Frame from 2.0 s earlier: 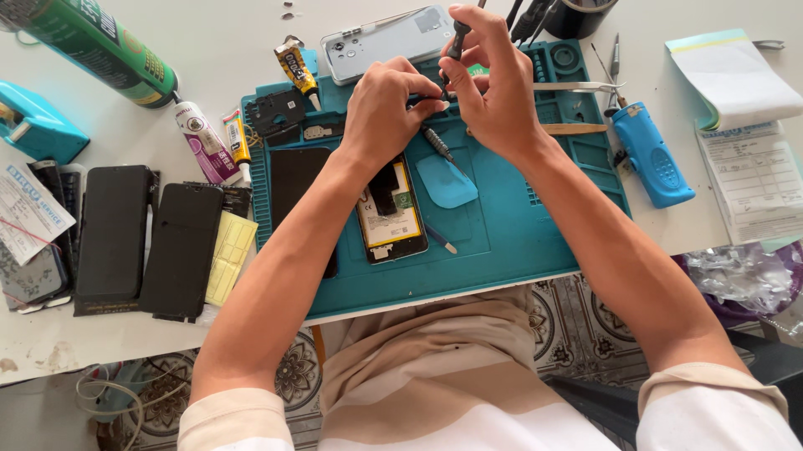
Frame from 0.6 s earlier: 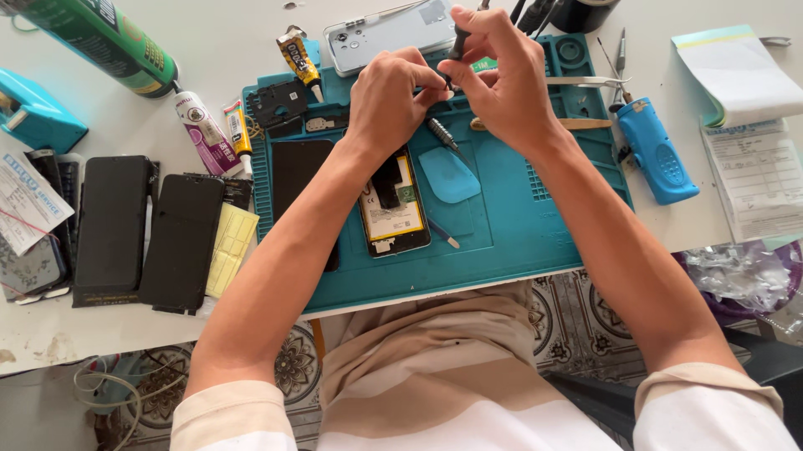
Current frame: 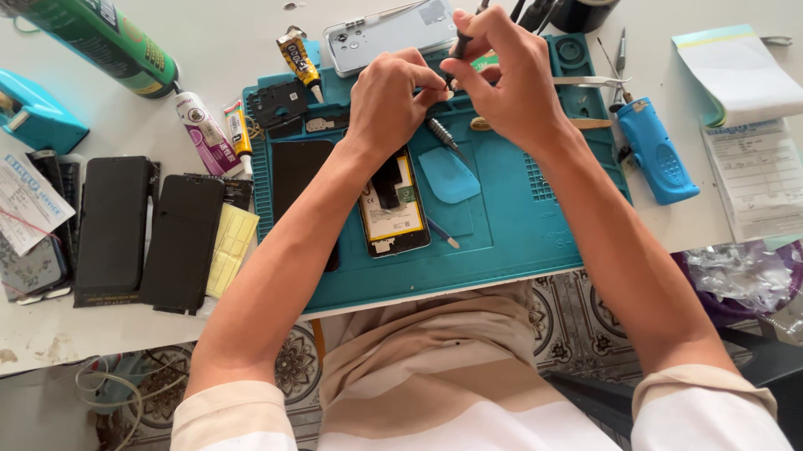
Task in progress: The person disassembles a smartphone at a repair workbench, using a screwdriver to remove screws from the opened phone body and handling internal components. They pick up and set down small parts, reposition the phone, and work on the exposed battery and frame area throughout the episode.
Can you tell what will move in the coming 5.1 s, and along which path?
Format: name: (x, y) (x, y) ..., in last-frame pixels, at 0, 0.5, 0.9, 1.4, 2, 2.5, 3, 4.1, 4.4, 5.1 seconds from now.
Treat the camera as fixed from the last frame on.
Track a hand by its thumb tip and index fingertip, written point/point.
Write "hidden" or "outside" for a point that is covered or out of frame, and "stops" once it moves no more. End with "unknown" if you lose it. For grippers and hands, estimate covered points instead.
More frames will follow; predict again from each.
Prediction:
dark grey precision screwdriver: (460, 45) (450, 50) (455, 48) (462, 48) (481, 42) (479, 89) (470, 89) (475, 88) (473, 84) (496, 76)
left hand: (440, 91)/(444, 88) (441, 91)/(444, 85) (440, 92)/(442, 89) (432, 93)/(441, 94) (428, 73)/(433, 67) (421, 89)/(427, 84) (420, 91)/(427, 86) (422, 88)/(425, 82) (425, 84)/(424, 79) (427, 125)/(418, 111)
right hand: (448, 63)/(460, 23) (450, 72)/(453, 31) (454, 65)/(459, 23) (447, 69)/(460, 25) (469, 46)/(498, 11) (472, 102)/(472, 91) (456, 103)/(471, 103) (462, 101)/(478, 104) (453, 103)/(467, 100) (476, 81)/(489, 79)

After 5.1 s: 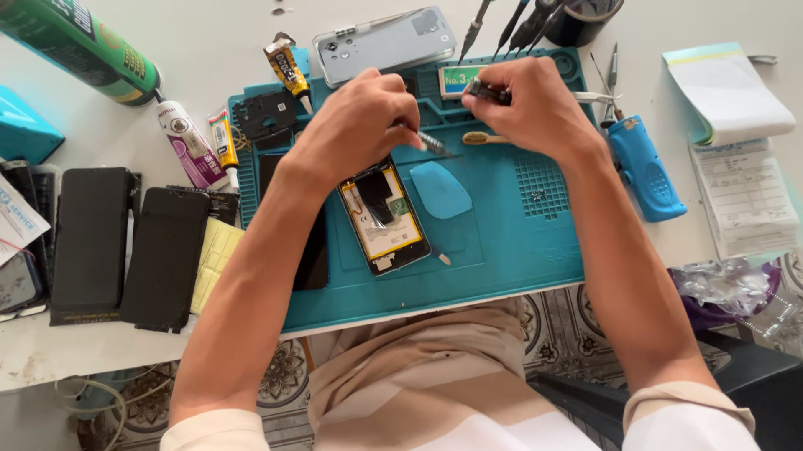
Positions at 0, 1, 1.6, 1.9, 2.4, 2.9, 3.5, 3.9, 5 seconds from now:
dark grey precision screwdriver: (489, 93) (478, 209) (518, 283) stops
silver-grey ribbed screwdriver: (428, 140) (412, 83) (486, 69) (486, 66) (489, 62) (490, 63) (462, 106) (471, 96) (457, 106)
left hand: (420, 144)/(411, 129) (397, 88)/(377, 78) (455, 120)/(429, 106) (433, 98)/(411, 96) (428, 107)/(414, 101) (433, 133)/(416, 122) (437, 143)/(411, 125) (439, 133)/(425, 118) (410, 84)/(408, 80)
right hand: (470, 99)/(483, 97) (455, 111)/(461, 44) (474, 87)/(475, 80) (472, 82)/(473, 75) (480, 67)/(476, 68) (481, 67)/(476, 67) (436, 127)/(438, 126) (441, 111)/(442, 121) (445, 122)/(443, 92)

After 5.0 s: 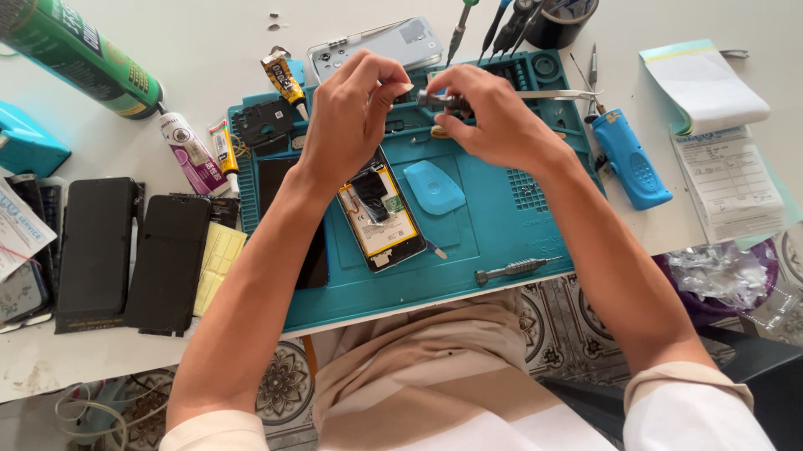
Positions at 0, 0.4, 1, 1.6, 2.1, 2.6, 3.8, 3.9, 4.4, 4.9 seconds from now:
dark grey precision screwdriver: (513, 268) (513, 268) (435, 64) (408, 42) (406, 57) (409, 53) (402, 59) (401, 57) (394, 59) (395, 65)
silver-grey ribbed screwdriver: (444, 101) (442, 126) (442, 126) hidden hidden hidden hidden hidden hidden hidden
left hand: (398, 81)/(396, 77) (409, 84)/(393, 82) (410, 157)/(411, 148) (386, 97)/(388, 87) (383, 114)/(383, 102) (383, 106)/(383, 96) (385, 99)/(387, 92) (383, 102)/(385, 94) stops
right hand: (434, 118)/(431, 89) (503, 273)/(498, 244) (432, 97)/(442, 23) (399, 66)/(422, 6) (393, 76)/(419, 22) (398, 73)/(421, 13) (393, 77)/(412, 26) (390, 80)/(409, 28) (386, 82)/(401, 28) (386, 84)/(400, 31)

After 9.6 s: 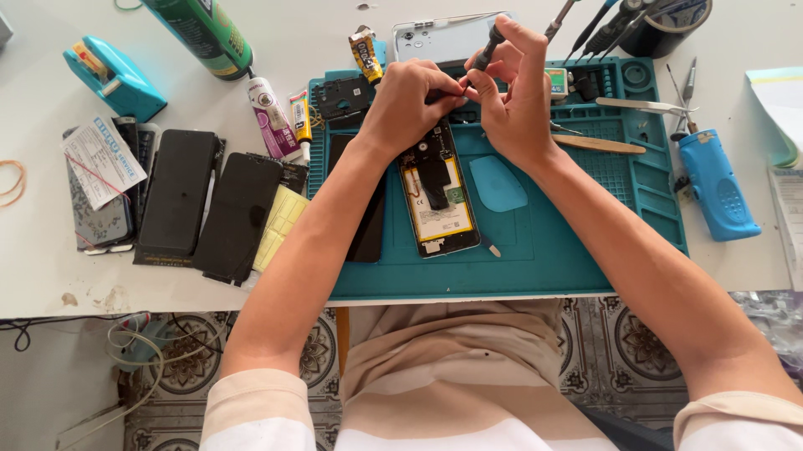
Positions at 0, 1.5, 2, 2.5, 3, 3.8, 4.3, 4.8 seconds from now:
right hand: (466, 73)/(499, 25) (465, 80)/(488, 27) (467, 79)/(481, 34) (476, 65)/(499, 23) (474, 69)/(497, 26) (472, 73)/(492, 31) (473, 72)/(492, 33) (467, 76)/(486, 41)

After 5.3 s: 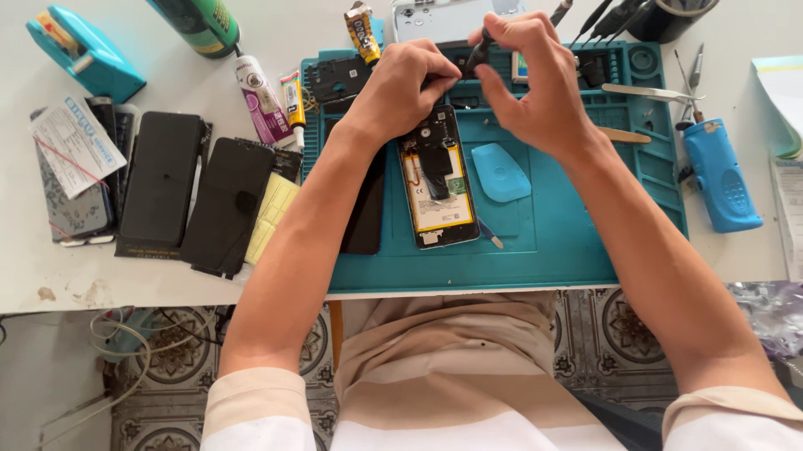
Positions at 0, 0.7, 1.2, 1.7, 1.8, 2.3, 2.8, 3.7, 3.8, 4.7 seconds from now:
right hand: (479, 68)/(492, 29) (481, 63)/(512, 34) (478, 64)/(509, 38) (480, 63)/(506, 33) (479, 63)/(504, 35) (475, 64)/(501, 45) (477, 79)/(493, 60) (485, 67)/(513, 34) (491, 71)/(517, 35) (481, 72)/(508, 46)

